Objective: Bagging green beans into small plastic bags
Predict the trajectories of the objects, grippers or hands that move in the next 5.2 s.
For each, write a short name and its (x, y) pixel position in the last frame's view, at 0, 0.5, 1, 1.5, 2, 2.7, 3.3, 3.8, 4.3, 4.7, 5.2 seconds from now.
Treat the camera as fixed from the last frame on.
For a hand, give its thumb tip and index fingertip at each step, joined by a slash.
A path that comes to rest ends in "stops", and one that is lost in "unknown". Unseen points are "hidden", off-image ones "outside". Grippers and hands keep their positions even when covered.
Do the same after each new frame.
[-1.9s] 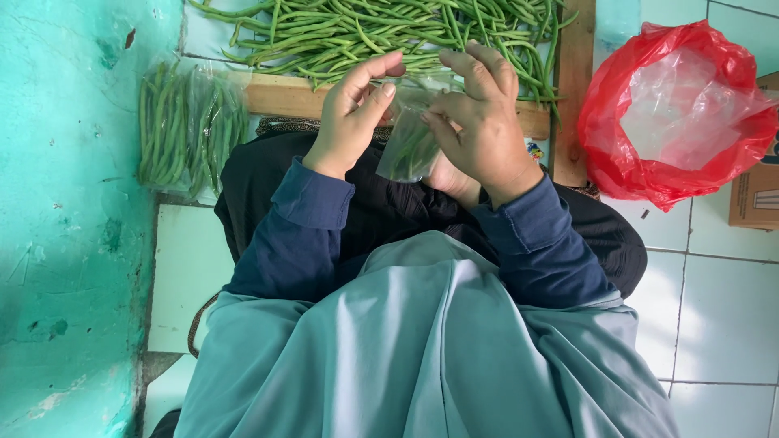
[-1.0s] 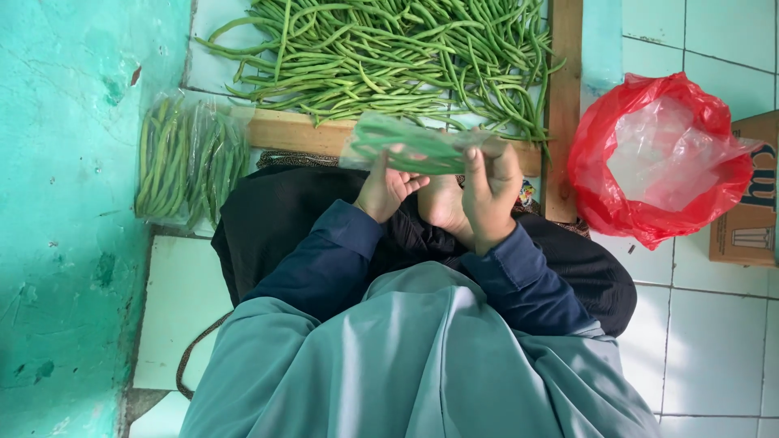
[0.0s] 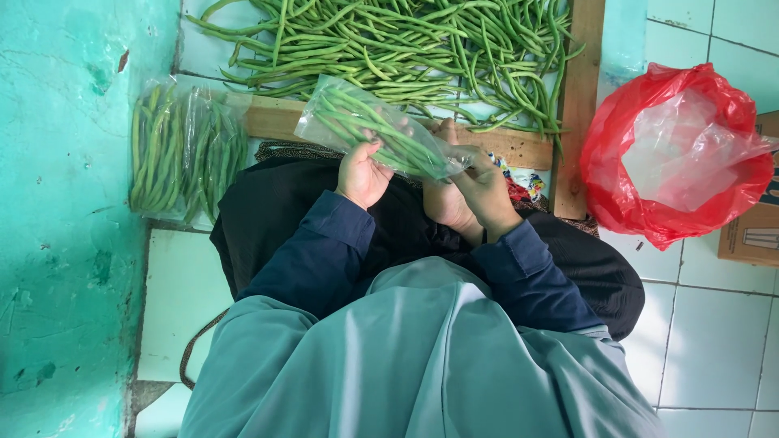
small clear plastic bag of green beans: (375, 129) (373, 133) (370, 133) (353, 119) (320, 69) (335, 60) (323, 66) (322, 69) (330, 102) (329, 106) (348, 112)
long curved green bean: hidden hidden hidden hidden hidden hidden hidden (464, 109) (456, 112) (465, 129) (420, 116)
left hand: (377, 145)/(380, 136) (380, 133)/(388, 119) (388, 141)/(386, 124) (337, 111)/(347, 101) (284, 75)/(303, 58) (301, 63)/(322, 44) (291, 69)/(311, 50) (291, 71)/(308, 52) (302, 101)/(324, 86) (295, 103)/(314, 84) (320, 107)/(341, 93)
right hand: (447, 167)/(447, 151) (432, 177)/(435, 164) (419, 197)/(431, 197) (469, 164)/(468, 148) (450, 99)/(448, 93) (442, 120)/(442, 119) (445, 123)/(449, 124) (501, 114)/(503, 103) (493, 146)/(496, 140) (499, 161)/(504, 157) (459, 149)/(458, 134)

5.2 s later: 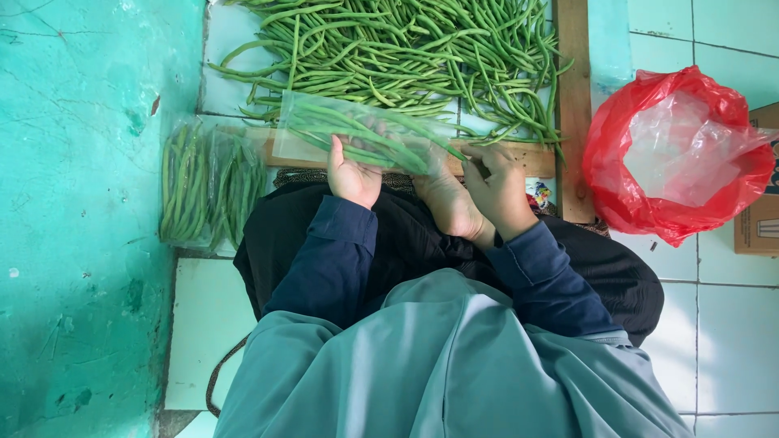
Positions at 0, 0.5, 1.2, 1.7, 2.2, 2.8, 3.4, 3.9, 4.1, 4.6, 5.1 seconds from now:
small clear plastic bag of green beans: (359, 136) (374, 140) (405, 171) (394, 163) (399, 162) (414, 169) (364, 127) (346, 112) (346, 111) (349, 115) (356, 122)
long curved green bean: (427, 134) (434, 150) (441, 186) (454, 177) (431, 172) hidden hidden hidden hidden hidden hidden
left hand: (333, 134)/(352, 120) (350, 135)/(366, 126) (387, 161)/(407, 156) (370, 156)/(388, 145) (380, 155)/(396, 148) (403, 167)/(419, 164) (339, 137)/(360, 133) (318, 118)/(334, 110) (321, 121)/(338, 112) (327, 126)/(342, 116) (334, 132)/(352, 125)
right hand: (466, 162)/(464, 148) (469, 199)/(472, 183) (483, 212)/(496, 194) (492, 201)/(501, 203) (470, 199)/(475, 198) (472, 187)/(479, 184) (506, 149)/(515, 141) (467, 125)/(469, 122) (441, 119)/(443, 114) (440, 121)/(443, 120) (523, 144)/(523, 132)

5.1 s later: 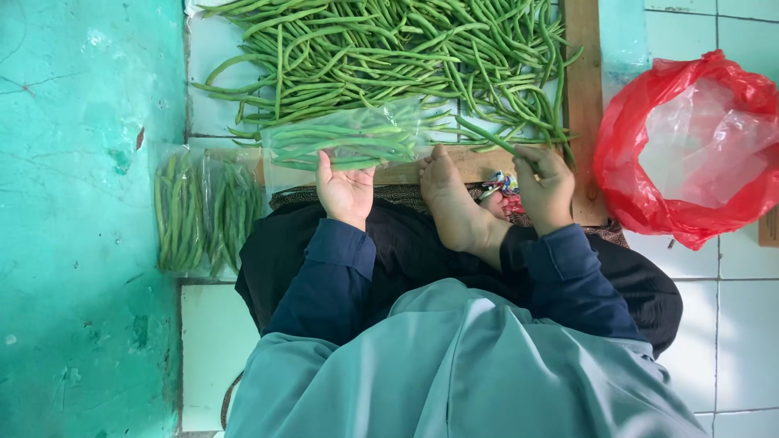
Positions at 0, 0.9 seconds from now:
small clear plastic bag of green beans: (343, 141) (439, 231)
straight green bean: (491, 137) (535, 237)
left hand: (321, 155)/(339, 145) (416, 206)/(456, 188)
right hand: (519, 158)/(519, 146) (532, 242)/(545, 237)

